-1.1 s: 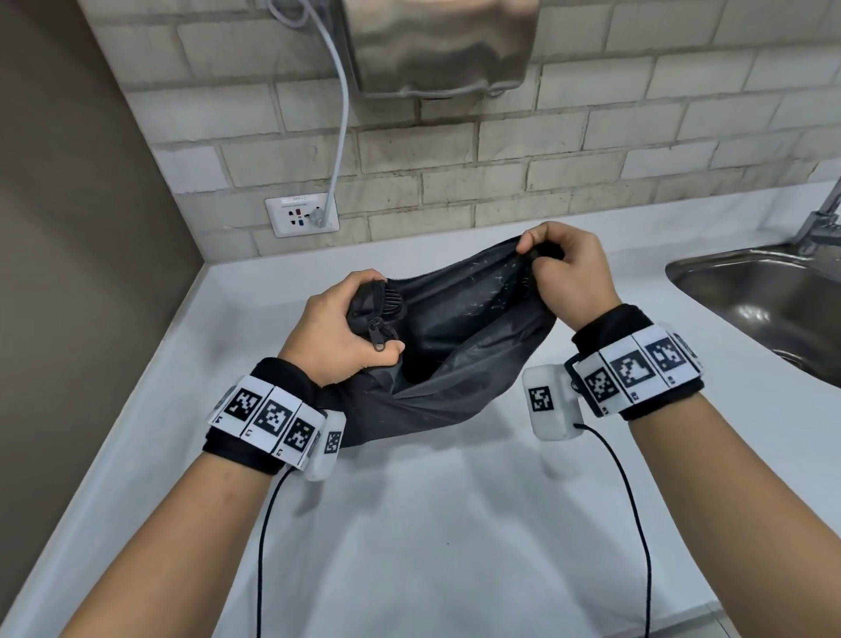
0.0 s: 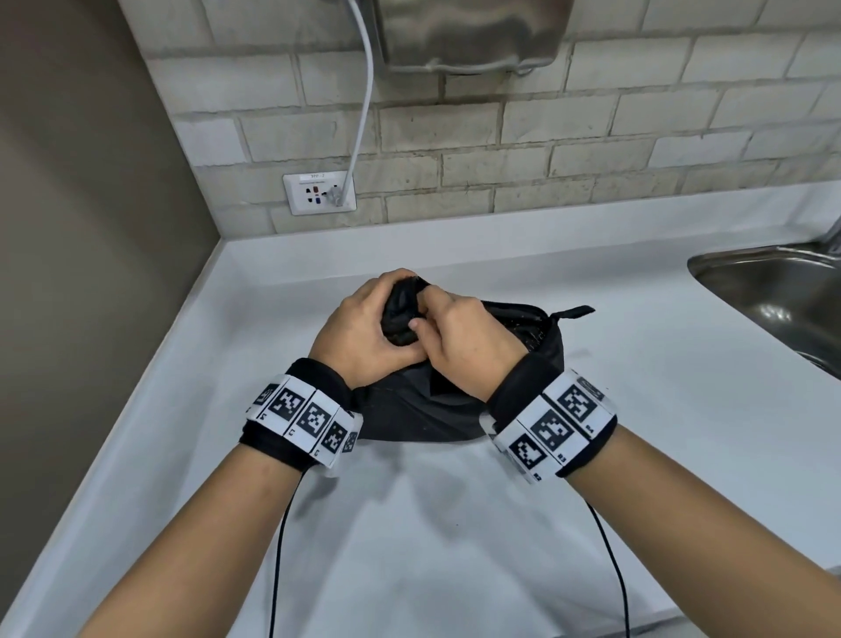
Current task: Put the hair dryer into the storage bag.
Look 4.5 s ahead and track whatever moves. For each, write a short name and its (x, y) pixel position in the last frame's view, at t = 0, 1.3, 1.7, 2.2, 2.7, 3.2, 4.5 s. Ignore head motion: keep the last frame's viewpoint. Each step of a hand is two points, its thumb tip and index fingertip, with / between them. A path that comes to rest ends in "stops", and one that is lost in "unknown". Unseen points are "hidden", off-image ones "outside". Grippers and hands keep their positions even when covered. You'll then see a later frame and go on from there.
dark gray zippered storage bag: (440, 375) (406, 376) (427, 356) (423, 340) (401, 332) (364, 334) (343, 300)
left hand: (428, 340)/(417, 274) (383, 314)/(393, 290) (330, 281)/(332, 311) (292, 292)/(322, 296) (277, 292)/(281, 267) (231, 287)/(255, 279) (269, 291)/(260, 257)
right hand: (411, 312)/(416, 305) (424, 278)/(433, 294) (561, 295)/(569, 301) (560, 239)/(559, 241) (539, 260)/(513, 276) (479, 248)/(458, 261) (408, 264)/(400, 255)

